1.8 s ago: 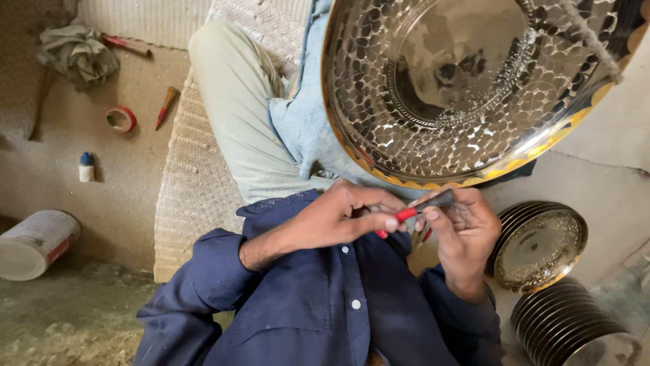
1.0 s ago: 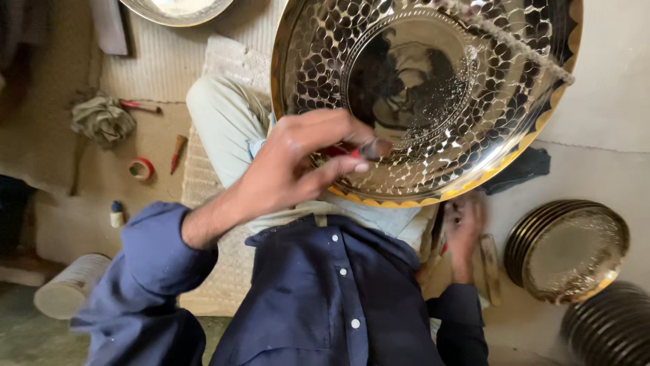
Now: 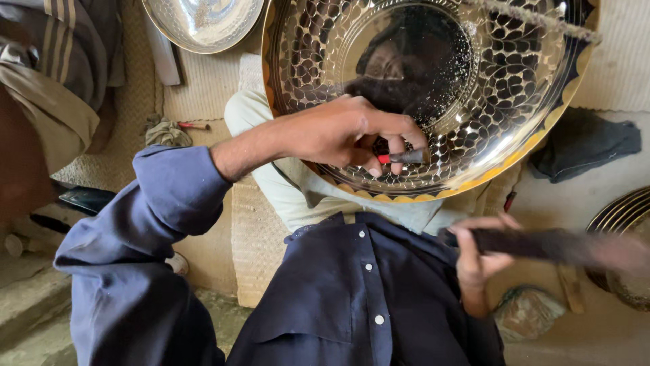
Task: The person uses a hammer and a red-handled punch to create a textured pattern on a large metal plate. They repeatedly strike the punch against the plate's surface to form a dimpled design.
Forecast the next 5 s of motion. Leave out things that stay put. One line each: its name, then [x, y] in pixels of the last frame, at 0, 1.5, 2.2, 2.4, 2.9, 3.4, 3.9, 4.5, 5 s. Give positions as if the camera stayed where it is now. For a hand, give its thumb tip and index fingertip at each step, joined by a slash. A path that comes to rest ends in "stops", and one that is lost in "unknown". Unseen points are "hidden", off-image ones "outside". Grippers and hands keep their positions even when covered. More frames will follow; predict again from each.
red-handled metal punch: [398, 158] [398, 172] [398, 171] [398, 171] [397, 174] [398, 175] [400, 178] [406, 165] [405, 166]
dark wooden hammer stick: [543, 246] [501, 213] [494, 207] [486, 206] [511, 212] [456, 204] [509, 220] [560, 236] [468, 188]
left hand: [381, 174]/[422, 149] [372, 169]/[421, 163] [376, 174]/[421, 162] [370, 169]/[423, 163] [370, 168]/[425, 164] [369, 169]/[425, 168] [375, 174]/[434, 169] [372, 164]/[428, 157] [365, 162]/[429, 155]
right hand: [469, 225]/[510, 209] [461, 234]/[517, 220] [467, 225]/[498, 217] [465, 230]/[492, 214] [458, 231]/[507, 208] [464, 235]/[489, 213] [454, 223]/[522, 208] [469, 227]/[558, 225] [469, 236]/[491, 207]

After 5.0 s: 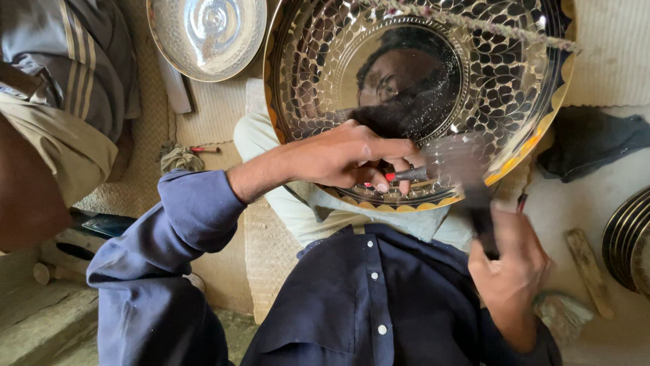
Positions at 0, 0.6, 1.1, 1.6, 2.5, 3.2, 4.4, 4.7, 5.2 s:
red-handled metal punch: [403, 176] [402, 178] [403, 180] [394, 139] [369, 135] [386, 152] [394, 149] stops
dark wooden hammer stick: [473, 193] [464, 195] [519, 199] [569, 218] [609, 276] [577, 159] [497, 140] [489, 153] [492, 142]
left hand: [366, 175]/[425, 165] [360, 175]/[425, 167] [355, 177]/[423, 173] [382, 158]/[414, 142] [381, 154]/[369, 113] [381, 164]/[396, 132] [387, 164]/[404, 129] [383, 164]/[406, 131] [380, 165]/[406, 134]
right hand: [479, 241]/[496, 210] [482, 239]/[498, 203] [470, 238]/[511, 207] [475, 253]/[518, 219] [556, 268]/[585, 255] [513, 210]/[576, 177] [528, 200]/[546, 134] [527, 202]/[538, 137] [532, 201]/[539, 136]

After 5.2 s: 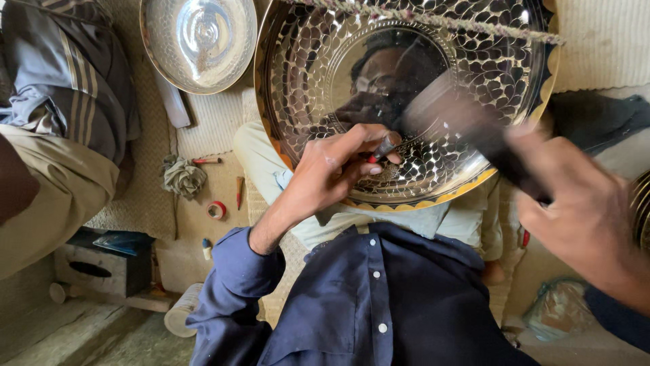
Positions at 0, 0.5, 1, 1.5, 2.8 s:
dark wooden hammer stick: [479, 134] [487, 139] [470, 149] [506, 120] [515, 112]
right hand: [526, 192]/[524, 126] [524, 191]/[531, 117] [532, 192]/[514, 138] [525, 182]/[531, 117] [510, 176]/[549, 108]

